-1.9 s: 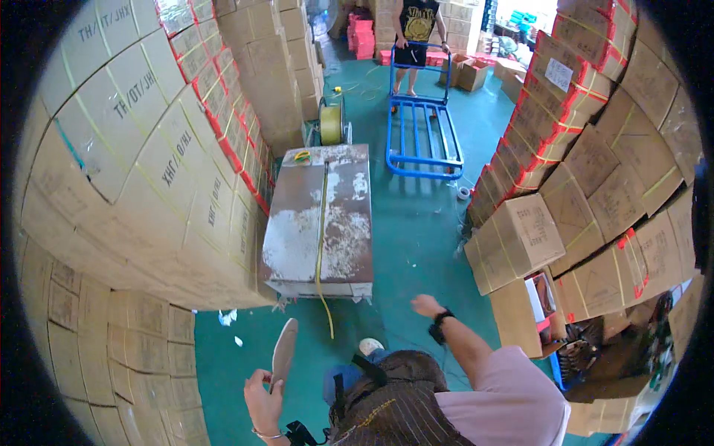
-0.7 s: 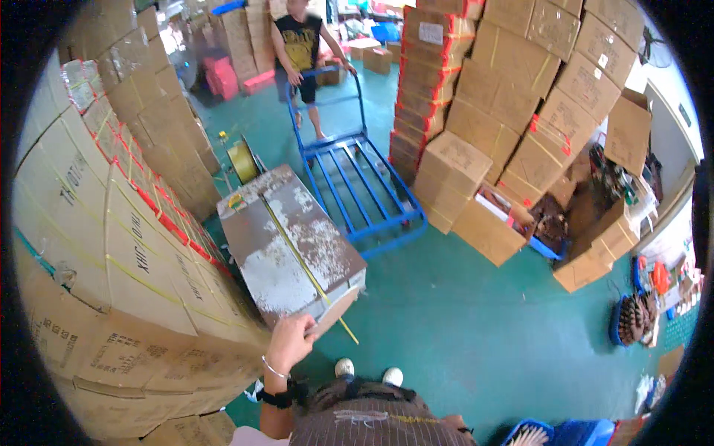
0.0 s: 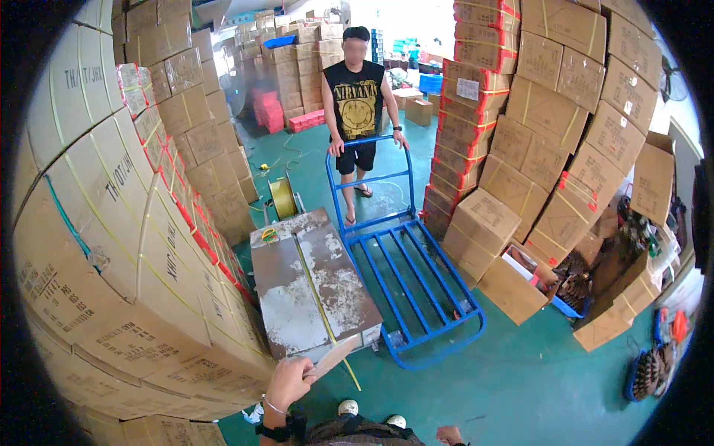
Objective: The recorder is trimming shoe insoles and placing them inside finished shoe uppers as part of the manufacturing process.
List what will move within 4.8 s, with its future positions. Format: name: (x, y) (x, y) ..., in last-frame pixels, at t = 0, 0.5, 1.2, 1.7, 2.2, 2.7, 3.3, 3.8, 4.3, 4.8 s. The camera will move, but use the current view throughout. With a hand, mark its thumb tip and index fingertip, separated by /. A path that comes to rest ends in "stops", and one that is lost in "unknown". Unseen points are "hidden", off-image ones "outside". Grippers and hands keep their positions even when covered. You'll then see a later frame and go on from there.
beige shoe insole: (332, 357) (332, 362) (319, 370) (327, 365) (321, 366) (340, 365) (357, 360) (359, 349) (401, 328) (479, 308)
left hand: (316, 377)/(310, 371) (314, 381)/(309, 374) (304, 386)/(298, 378) (305, 384)/(300, 376) (302, 384)/(297, 376) (316, 382)/(311, 373) (334, 369)/(333, 361) (335, 355)/(334, 348) (380, 330)/(382, 323) (465, 305)/(466, 299)
right hand: (435, 436)/(438, 435) (434, 439)/(430, 443) (426, 436)/(424, 440) (431, 439)/(427, 442) (422, 440)/(420, 441) outside outside outside (433, 444)/outside (469, 406)/(469, 407)

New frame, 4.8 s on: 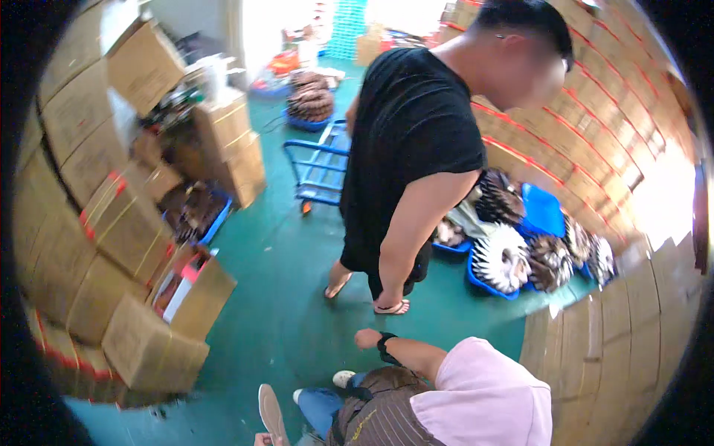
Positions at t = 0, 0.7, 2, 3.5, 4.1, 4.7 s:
beige shoe insole: (272, 417) (172, 369) hidden hidden hidden hidden
left hand: (279, 438)/(270, 437) (167, 396)/(161, 393) unknown
right hand: (359, 347)/(359, 344) (338, 359)/(343, 356) (173, 366)/(175, 366) outside unknown

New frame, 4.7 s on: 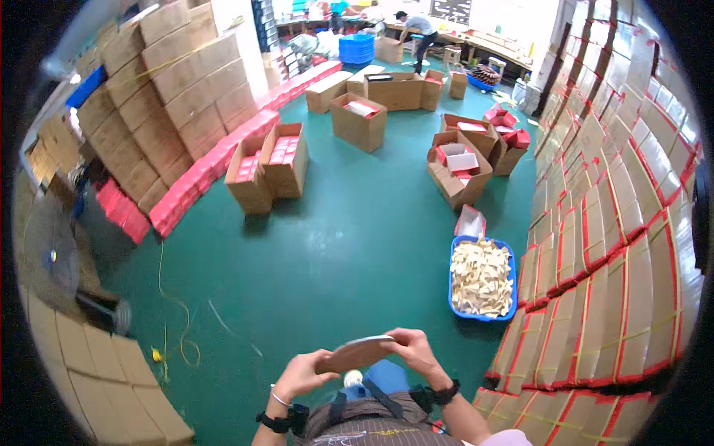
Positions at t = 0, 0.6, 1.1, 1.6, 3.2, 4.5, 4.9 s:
beige shoe insole: (355, 355) (354, 176) (366, 96) (395, 69) (468, 46) (457, 40) (446, 34)
left hand: (341, 380)/(335, 360) (356, 180)/(354, 177) (367, 97)/(365, 96) (399, 70)/(397, 70) (468, 46)/(468, 46) (457, 40)/(455, 40) (447, 34)/(446, 34)
right hand: (383, 348)/(381, 345) (389, 159)/(387, 153) (449, 203)/(448, 204) (454, 142)/(454, 146) (495, 92)/(496, 92) (481, 73)/(480, 74) (463, 56)/(462, 57)

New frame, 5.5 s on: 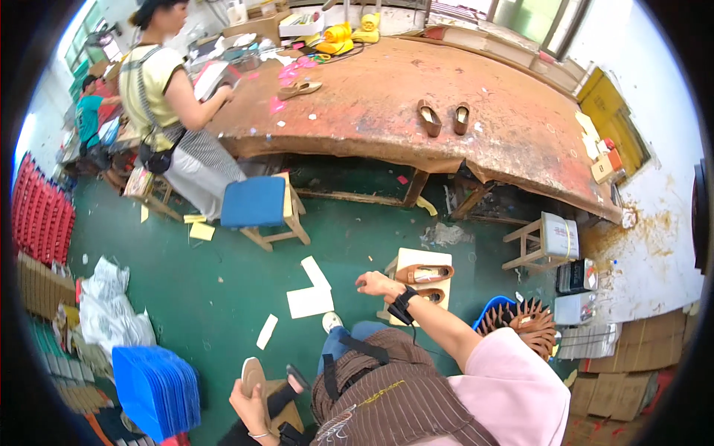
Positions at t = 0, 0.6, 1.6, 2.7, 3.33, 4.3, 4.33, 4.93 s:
beige shoe insole: (254, 386) (249, 202) (263, 102) (268, 60) (278, 59) (289, 45) stops
green and yellow handled scissors: (320, 58) (320, 58) (320, 59) (324, 59) (306, 46) (298, 27) stops
left hand: (261, 387)/(250, 383) (249, 209)/(244, 204) (268, 100)/(266, 101) (271, 53)/(271, 57) (282, 53)/(284, 55) (292, 41)/(294, 42) stops
right hand: (360, 288)/(358, 282) (374, 181)/(374, 179) (325, 71)/(330, 67) (336, 57)/(330, 70) (311, 53)/(316, 68) (297, 37)/(308, 48) stops

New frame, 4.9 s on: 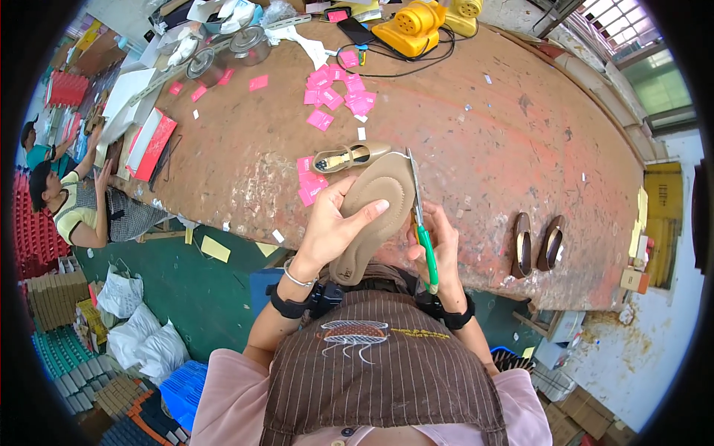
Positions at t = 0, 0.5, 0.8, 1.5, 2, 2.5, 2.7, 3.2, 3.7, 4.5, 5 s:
beige shoe insole: (373, 214) (376, 228) (358, 234) (343, 248) (344, 252) (345, 261) (344, 261) (336, 255) (363, 246) (444, 193) (384, 203)
green and yellow handled scissors: (421, 223) (430, 227) (450, 224) (434, 258) (433, 262) (424, 267) (424, 267) (431, 223) (449, 173) stops
beige pointed shoe with strap: (350, 157) (350, 157) (350, 157) (350, 157) (350, 157) (350, 157) (350, 157) (350, 157) (350, 157) (370, 195) (360, 207)
left hand: (386, 204)/(385, 183) (393, 219)/(393, 199) (377, 230)/(376, 216) (367, 257)/(365, 245) (365, 260)/(365, 243) (367, 271)/(370, 252) (366, 272)/(369, 252) (356, 254)/(358, 249) (369, 216)/(375, 217) (345, 217)/(344, 213) (360, 235)/(325, 210)
right hand: (410, 256)/(414, 205) (422, 246)/(428, 207) (455, 245)/(445, 209) (438, 300)/(424, 239) (438, 305)/(427, 248) (429, 314)/(418, 251) (427, 315)/(418, 253) (424, 228)/(434, 217) (392, 225)/(374, 201) (449, 188)/(442, 181) (377, 217)/(370, 210)

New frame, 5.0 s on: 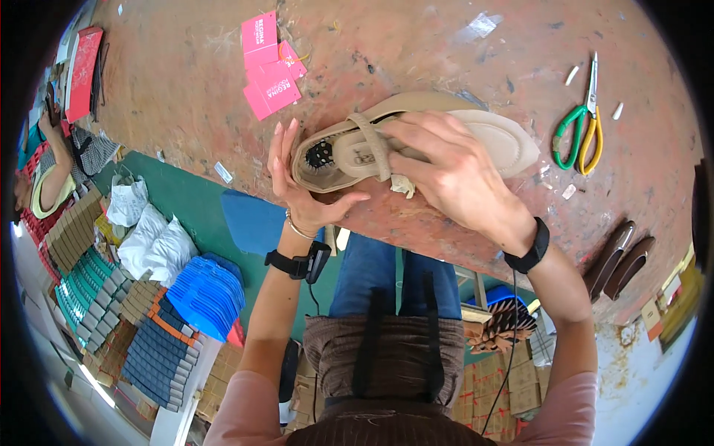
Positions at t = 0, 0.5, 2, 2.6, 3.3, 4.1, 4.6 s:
beige shoe insole: (441, 143) (399, 140) (426, 127) (422, 137) (432, 124) (416, 164) (399, 147)
beige pointed shoe with strap: (379, 139) (356, 139) (426, 129) (433, 119) (443, 118) (435, 122) (409, 128)
left hand: (372, 192)/(283, 151) (374, 204)/(267, 164) (409, 226)/(413, 215) (409, 223)/(416, 179) (423, 223)/(421, 185) (413, 230)/(420, 187) (391, 220)/(397, 187)
right hand: (417, 174)/(403, 152) (369, 169)/(357, 156) (458, 94)/(471, 74) (439, 132)/(419, 97) (432, 155)/(449, 99) (426, 128)/(447, 98) (407, 187)/(399, 140)

